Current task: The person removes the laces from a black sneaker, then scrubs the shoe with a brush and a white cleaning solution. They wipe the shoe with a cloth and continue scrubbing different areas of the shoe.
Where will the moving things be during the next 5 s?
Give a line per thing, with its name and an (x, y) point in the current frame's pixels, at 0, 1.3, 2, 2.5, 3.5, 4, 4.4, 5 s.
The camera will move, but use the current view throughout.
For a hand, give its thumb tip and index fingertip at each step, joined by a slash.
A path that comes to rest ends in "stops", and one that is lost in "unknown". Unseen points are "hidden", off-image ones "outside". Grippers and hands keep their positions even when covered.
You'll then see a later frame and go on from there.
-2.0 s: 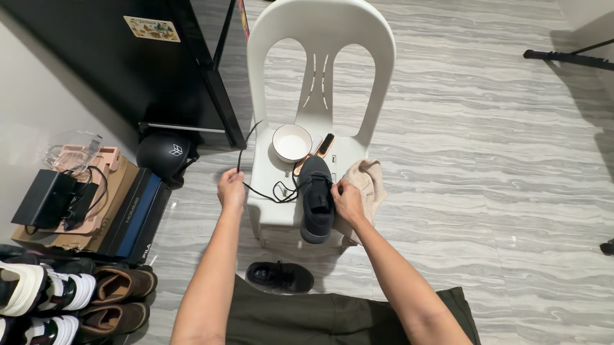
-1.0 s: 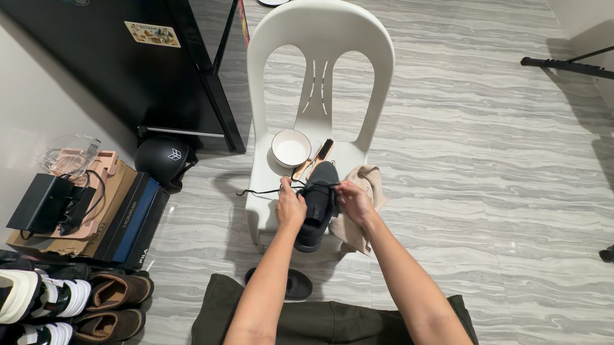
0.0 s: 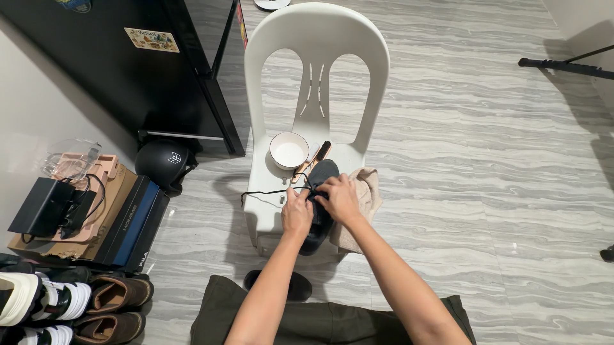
black shoelace: (302, 186) (310, 192) (335, 198) (308, 197) (359, 192) (335, 199) (332, 197) (363, 147)
right hand: (318, 197)/(319, 191) (317, 197)/(316, 195) (361, 186)/(360, 176) (322, 186)/(323, 185) (381, 164)/(385, 151) (341, 199)/(343, 195) (335, 194)/(344, 198) (379, 131)/(371, 144)

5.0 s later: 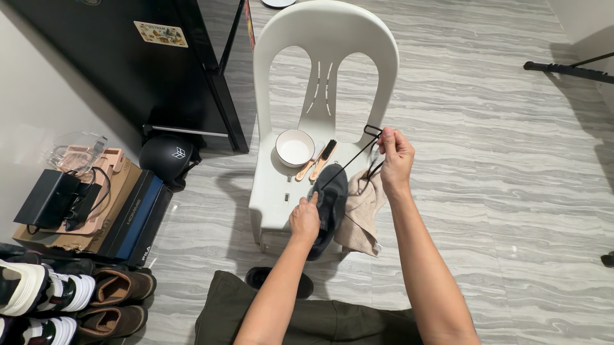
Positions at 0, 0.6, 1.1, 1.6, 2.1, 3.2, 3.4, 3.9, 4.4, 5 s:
black sneaker: (327, 210) (318, 213) (313, 215) (309, 212) (294, 194) (291, 209) (292, 211) (287, 212) (286, 206) (288, 206)
black shoelace: (369, 146) (360, 159) (340, 175) (331, 173) (331, 173) (347, 149) (338, 151) stops
wooden brush with black bristles: (323, 159) (323, 159) (323, 159) (323, 159) (323, 159) (323, 159) (323, 159) (327, 149) (333, 152) (329, 142)
beige cloth: (361, 213) (361, 213) (361, 213) (355, 198) (340, 197) (334, 183) (337, 184) (347, 178) stops
left hand: (311, 212)/(316, 194) (308, 200)/(305, 195) (307, 206)/(300, 197) (295, 207)/(293, 197) (279, 192)/(277, 179) (278, 205)/(274, 190) (277, 208)/(274, 192) (276, 208)/(271, 191) (274, 205)/(269, 187) (276, 207)/(273, 186)
right hand: (386, 130)/(377, 144) (373, 125)/(365, 131) (352, 178)/(351, 172) (333, 204)/(331, 196) (331, 192)/(339, 162) (329, 169)/(330, 154) (331, 179)/(331, 165) (322, 166)/(322, 156) (317, 169)/(329, 157) (333, 155)/(329, 156)

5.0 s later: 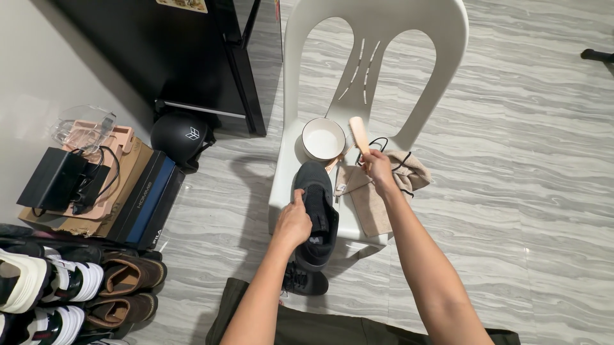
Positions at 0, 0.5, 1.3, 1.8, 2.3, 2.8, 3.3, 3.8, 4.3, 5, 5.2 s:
black sneaker: (316, 215) (318, 213) (320, 215) (332, 218) (334, 217) (336, 215) (333, 216) (334, 215) (336, 215) (339, 217) (341, 215)
wooden brush with black bristles: (361, 138) (330, 145) (342, 157) (346, 174) (345, 170) (341, 181) (343, 191) (355, 183) (365, 174) (349, 170) (348, 185)
left hand: (303, 215)/(299, 189) (305, 215)/(299, 191) (308, 220)/(305, 192) (318, 215)/(315, 197) (321, 217)/(321, 198) (323, 212)/(326, 196) (318, 216)/(321, 196) (317, 219)/(321, 197) (317, 219)/(323, 196) (322, 216)/(328, 204) (323, 217)/(328, 204)
right hand: (366, 154)/(361, 155) (333, 153)/(338, 150) (357, 165)/(351, 172) (362, 187)/(360, 176) (354, 186)/(353, 175) (357, 188)/(357, 176) (367, 194)/(363, 180) (379, 194)/(373, 182) (376, 190)/(372, 177) (365, 185)/(364, 174) (362, 192)/(358, 179)

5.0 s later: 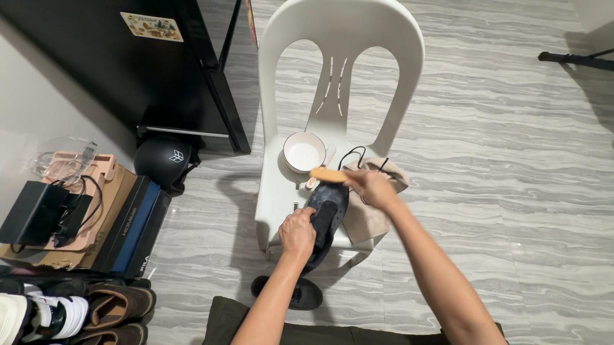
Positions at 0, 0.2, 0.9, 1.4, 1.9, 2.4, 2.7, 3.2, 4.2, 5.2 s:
black sneaker: (323, 221) (325, 220) (321, 219) (317, 216) (310, 219) (313, 223) (304, 219) (303, 217) (304, 213) (307, 221)
wooden brush with black bristles: (331, 175) (331, 190) (356, 179) (354, 195) (345, 198) (340, 188) (340, 181) (345, 191) (313, 151) (356, 194)
left hand: (307, 223)/(312, 210) (307, 223)/(312, 210) (304, 221)/(308, 210) (327, 238)/(316, 238) (328, 202)/(324, 205) (314, 228)/(300, 219) (295, 216)/(284, 200) (302, 217)/(292, 200) (312, 220)/(278, 197) (322, 228)/(312, 213)
right hand: (346, 189)/(345, 178) (343, 196)/(339, 184) (367, 193)/(363, 180) (370, 204)/(368, 193) (357, 208)/(354, 199) (353, 198)/(351, 185) (354, 195)/(350, 183) (358, 195)/(350, 184) (320, 153)/(321, 147) (369, 200)/(364, 191)

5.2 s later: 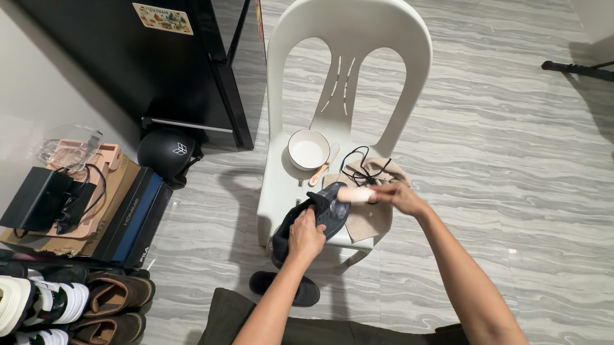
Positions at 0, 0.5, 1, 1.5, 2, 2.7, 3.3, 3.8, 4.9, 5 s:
black sneaker: (309, 218) (311, 218) (312, 214) (309, 215) (317, 222) (317, 227) (322, 235) (324, 228) (324, 231) (325, 233)
wooden brush with black bristles: (357, 195) (350, 220) (351, 210) (355, 185) (359, 190) (335, 200) (334, 211) (355, 186) (362, 183) (356, 186)
left hand: (323, 226)/(314, 211) (323, 226)/(317, 213) (322, 220)/(315, 210) (321, 220)/(312, 210) (335, 232)/(324, 219) (333, 237)/(333, 235) (358, 257)/(358, 253) (365, 254)/(348, 218) (361, 258)/(348, 218) (362, 259)/(348, 218)
right hand: (370, 200)/(365, 192) (372, 209)/(366, 206) (371, 206)/(365, 203) (372, 193)/(368, 188) (372, 195)/(368, 190) (358, 197)/(353, 193) (360, 200)/(355, 196) (369, 187)/(365, 185) (374, 185)/(371, 184) (373, 182)/(367, 183)

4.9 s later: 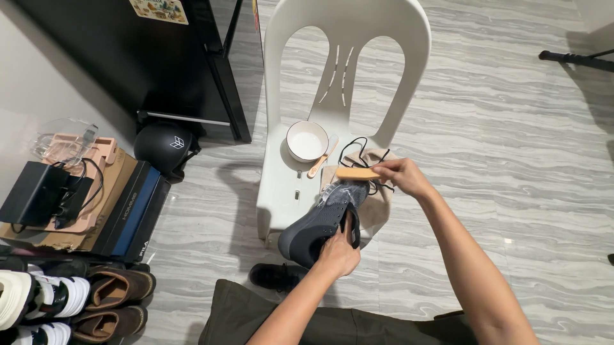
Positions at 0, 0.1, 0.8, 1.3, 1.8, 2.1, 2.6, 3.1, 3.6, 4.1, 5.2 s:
black sneaker: (320, 221) (321, 224) (317, 218) (311, 212) stops
wooden brush with black bristles: (358, 173) (352, 176) (359, 168) (348, 183) (351, 193) (353, 193) (344, 206) (352, 195) (358, 200) (354, 212) (363, 200)
left hand: (358, 248)/(344, 208) (358, 248)/(344, 208) (348, 233)/(333, 208) (317, 208)/(310, 191) (328, 224)/(316, 202) (322, 222)/(314, 201) (324, 225)/(315, 203) (323, 223)/(315, 203) (315, 219)/(314, 203) (318, 218)/(315, 202) (316, 223)/(316, 203)
right hand: (370, 175)/(367, 174) (369, 172)/(363, 173) (371, 170)/(367, 168) (367, 184)/(364, 181) (370, 191)/(366, 187) (370, 191)/(366, 190) (367, 197)/(362, 195) (373, 193)/(369, 191) (371, 201)/(368, 200) (374, 208)/(370, 205) (369, 213)/(365, 205)

